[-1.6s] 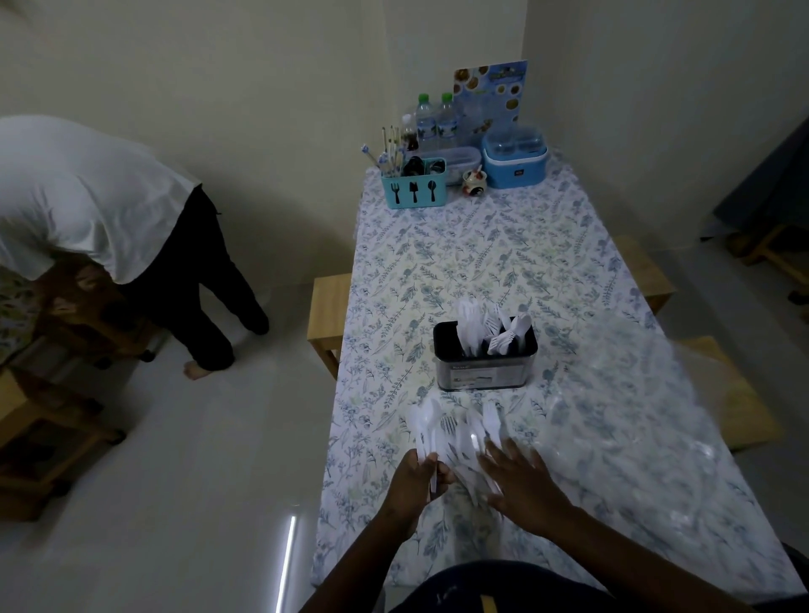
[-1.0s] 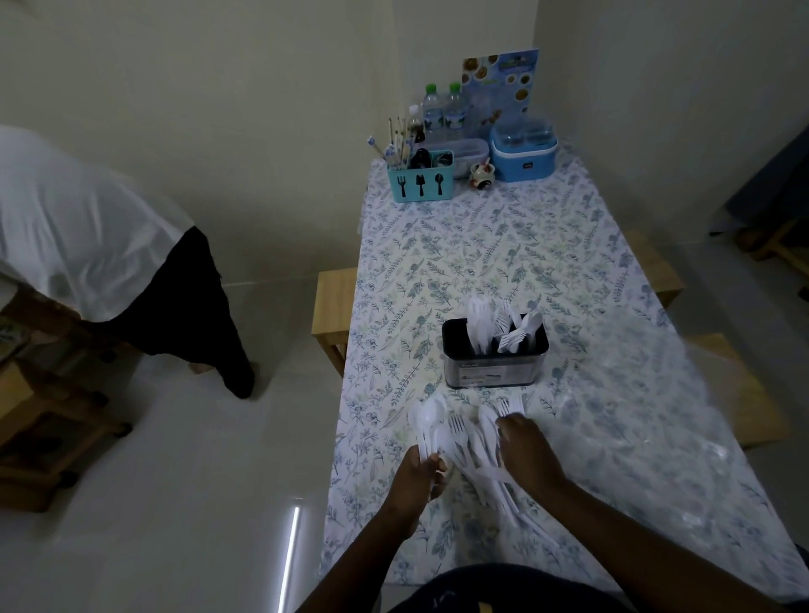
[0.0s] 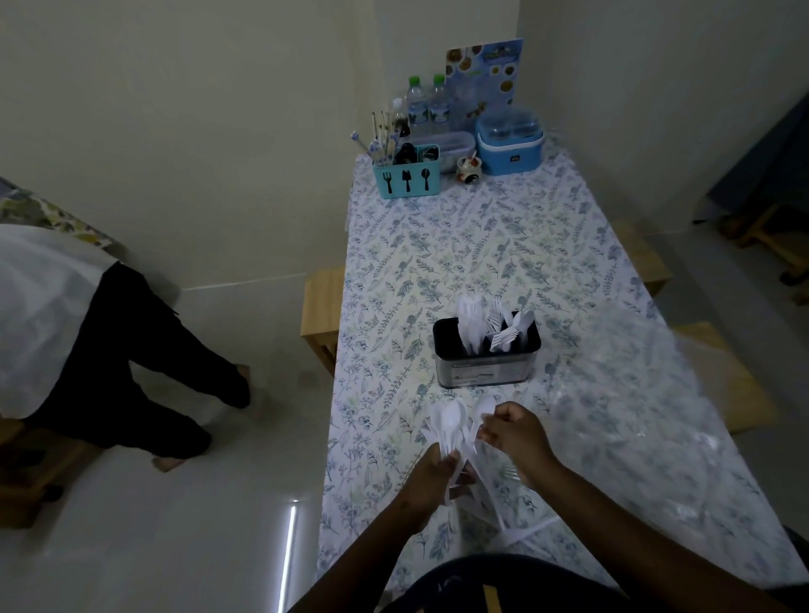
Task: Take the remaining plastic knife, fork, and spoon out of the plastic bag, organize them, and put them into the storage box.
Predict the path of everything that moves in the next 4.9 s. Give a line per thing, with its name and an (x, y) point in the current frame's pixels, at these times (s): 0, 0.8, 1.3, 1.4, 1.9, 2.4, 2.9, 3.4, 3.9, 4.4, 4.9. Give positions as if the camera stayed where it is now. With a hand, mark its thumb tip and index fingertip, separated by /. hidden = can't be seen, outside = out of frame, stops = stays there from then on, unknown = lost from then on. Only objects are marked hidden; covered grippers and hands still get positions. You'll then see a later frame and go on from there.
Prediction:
bunch of white plastic spoons: (450, 423) (416, 420) (417, 424) (433, 423) (477, 431) (507, 423) (550, 322) (533, 311) (537, 314) (533, 315) (541, 314)
left hand: (460, 452)/(469, 464) (422, 446)/(425, 453) (426, 452)/(428, 459) (439, 453)/(441, 463) (491, 456)/(481, 463) (520, 447)/(511, 445) (511, 434)/(502, 425) (499, 442)/(493, 437) (495, 446)/(492, 443) stops
right hand: (483, 419)/(493, 425) (478, 522)/(458, 475) (488, 469)/(498, 429) (491, 444)/(493, 414) (481, 394)/(480, 410) (496, 422)/(503, 414) (548, 315)/(564, 309) (541, 304)/(550, 295) (544, 307)/(556, 297) (539, 311)/(543, 299) (548, 307)/(552, 302)

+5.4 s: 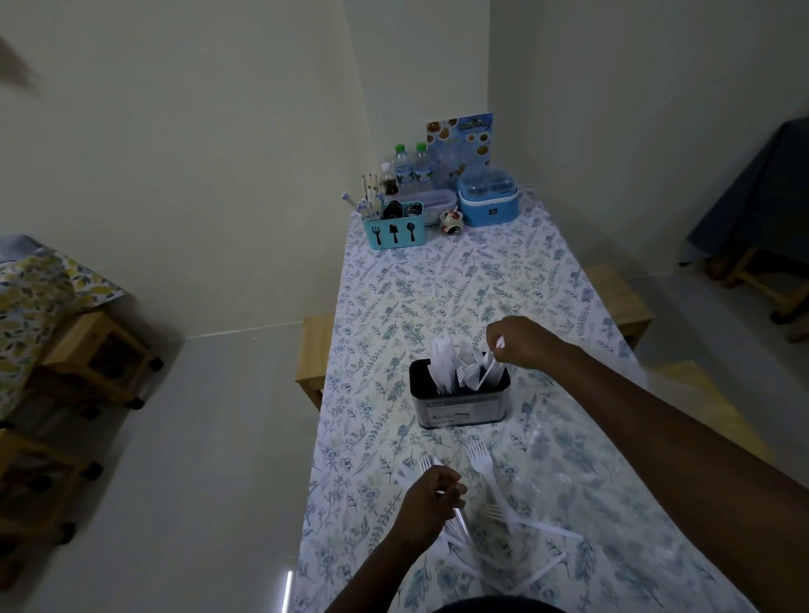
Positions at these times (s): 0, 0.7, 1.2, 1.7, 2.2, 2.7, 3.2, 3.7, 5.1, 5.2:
bunch of white plastic forks: (488, 475) (488, 475) (488, 475) (488, 475) (476, 480) (468, 485) (449, 457) (454, 457) (427, 491) (438, 490)
left hand: (460, 483)/(459, 483) (462, 478)/(462, 478) (458, 474)/(458, 474) (449, 486)/(448, 485) (447, 498)/(449, 496) (458, 497)/(461, 497) (461, 489)/(459, 508) (445, 501)/(441, 499) (448, 480)/(453, 484) (454, 478)/(458, 485)
right hand: (502, 352)/(498, 354) (508, 330)/(506, 336) (503, 374)/(500, 361) (506, 480)/(507, 478) (515, 533)/(522, 517) (499, 488)/(503, 496) (480, 462)/(484, 472) (496, 510)/(506, 506) (463, 543)/(466, 540) (468, 541)/(470, 539)

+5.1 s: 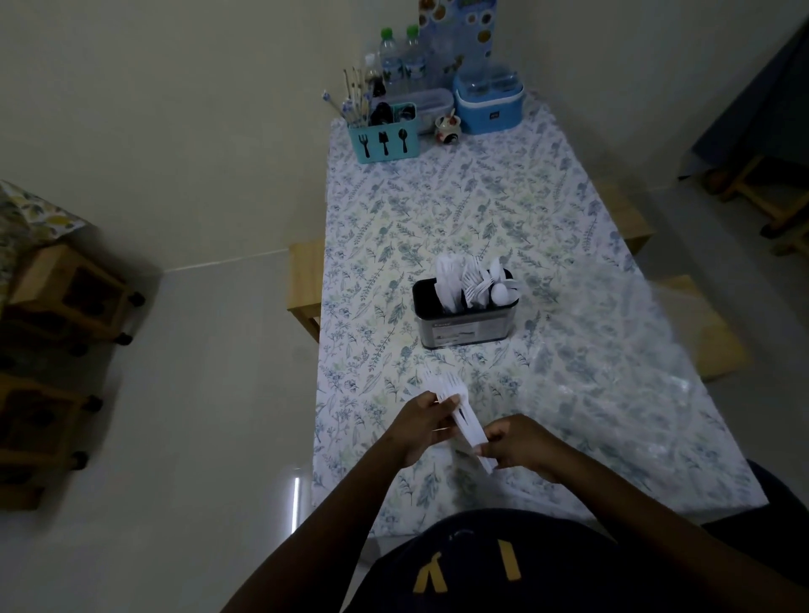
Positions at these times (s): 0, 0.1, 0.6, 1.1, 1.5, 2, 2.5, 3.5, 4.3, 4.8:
bunch of white plastic forks: (460, 407) (464, 406) (473, 402) (462, 412) (446, 414) (405, 420) (378, 417) (413, 400) (429, 395) (431, 389)
left hand: (458, 396)/(462, 399) (464, 394)/(466, 400) (467, 386)/(472, 394) (462, 397)/(464, 392) (445, 398)/(452, 398) (408, 404)/(416, 414) (382, 403)/(387, 410) (413, 385)/(419, 388) (429, 381)/(439, 381) (437, 386)/(446, 389)
right hand: (473, 451)/(476, 448) (479, 449)/(480, 447) (492, 427)/(484, 439) (488, 439)/(491, 454) (469, 438)/(475, 454) (445, 425)/(447, 446) (439, 430)/(455, 431) (442, 409)/(444, 412) (451, 409)/(442, 422) (448, 410)/(439, 427)

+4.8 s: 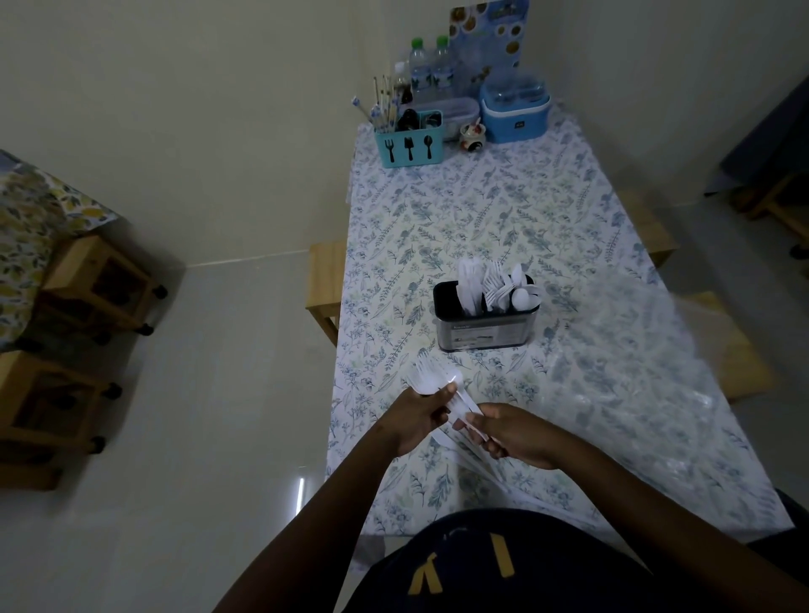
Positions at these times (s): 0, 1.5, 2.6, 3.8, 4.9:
bunch of white plastic forks: (447, 389) (473, 291) (496, 292) stops
bunch of white plastic knives: (465, 449) (465, 449) (465, 449) (465, 449) (458, 423)
left hand: (456, 386)/(464, 390) (475, 274)/(470, 282) (494, 297)/(492, 282) (486, 446)/(486, 443) (413, 390)/(414, 391)
right hand: (465, 410)/(455, 426) (492, 370)/(493, 365) (499, 396)/(503, 396) (543, 505)/(544, 499) (521, 490)/(524, 481)

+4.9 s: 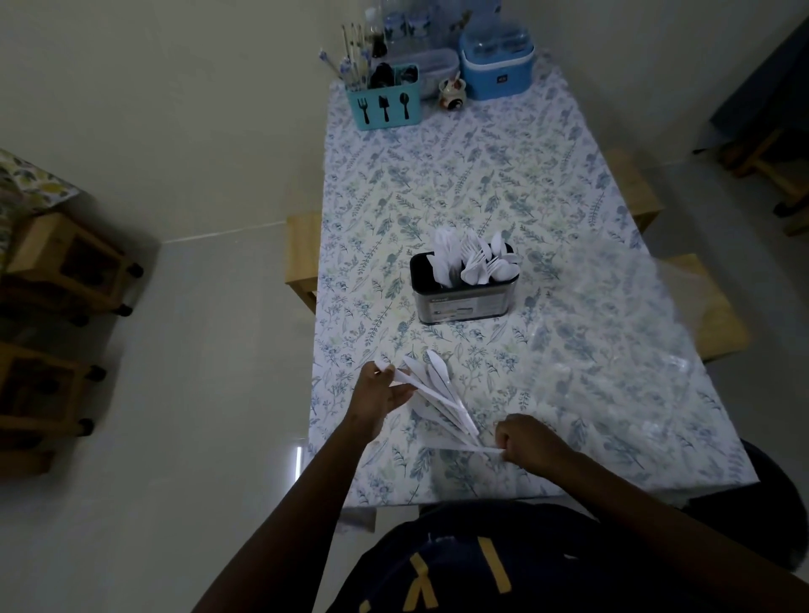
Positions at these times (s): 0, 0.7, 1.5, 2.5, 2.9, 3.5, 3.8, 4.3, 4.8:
bunch of white plastic knives: (436, 398) (428, 388) (418, 392) (410, 393) (410, 395) (403, 402) (410, 400) (423, 387) (428, 387)
left hand: (392, 366)/(393, 367) (410, 368)/(411, 363) (377, 370)/(383, 372) (401, 371)/(409, 370) (384, 367)/(390, 365) (375, 376)/(380, 376) (385, 375)/(391, 374) (397, 365)/(404, 361) (403, 361)/(411, 355)
right hand: (501, 459)/(503, 450) (455, 413)/(463, 413) (453, 434)/(469, 412) (437, 430)/(441, 427) (462, 413)/(466, 423) (456, 421)/(458, 418) (464, 404)/(470, 417) (458, 399)/(465, 413) (462, 395)/(476, 410)

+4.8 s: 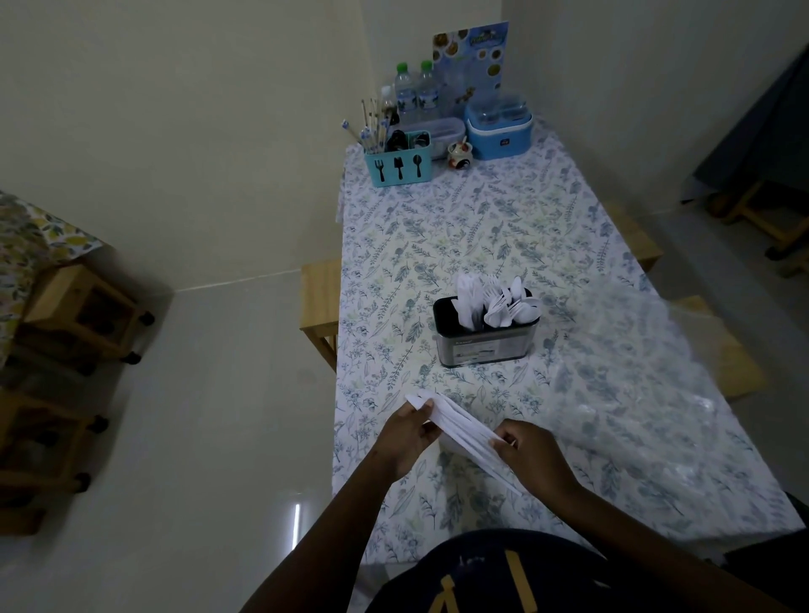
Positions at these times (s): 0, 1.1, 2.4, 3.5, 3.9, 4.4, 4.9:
bunch of white plastic knives: (460, 430) (456, 426) (436, 460) (422, 452) (419, 450) (403, 453) (423, 448)
left hand: (431, 403)/(437, 398) (430, 402)/(440, 397) (424, 428)/(432, 430) (410, 427)/(418, 433) (407, 424)/(417, 428) (381, 427)/(391, 431) (401, 422)/(420, 429)
right hand: (493, 438)/(508, 454) (486, 437)/(474, 441) (451, 466)/(450, 486) (461, 475)/(457, 467) (455, 477)/(449, 470) (488, 464)/(478, 458) (465, 454)/(461, 455)

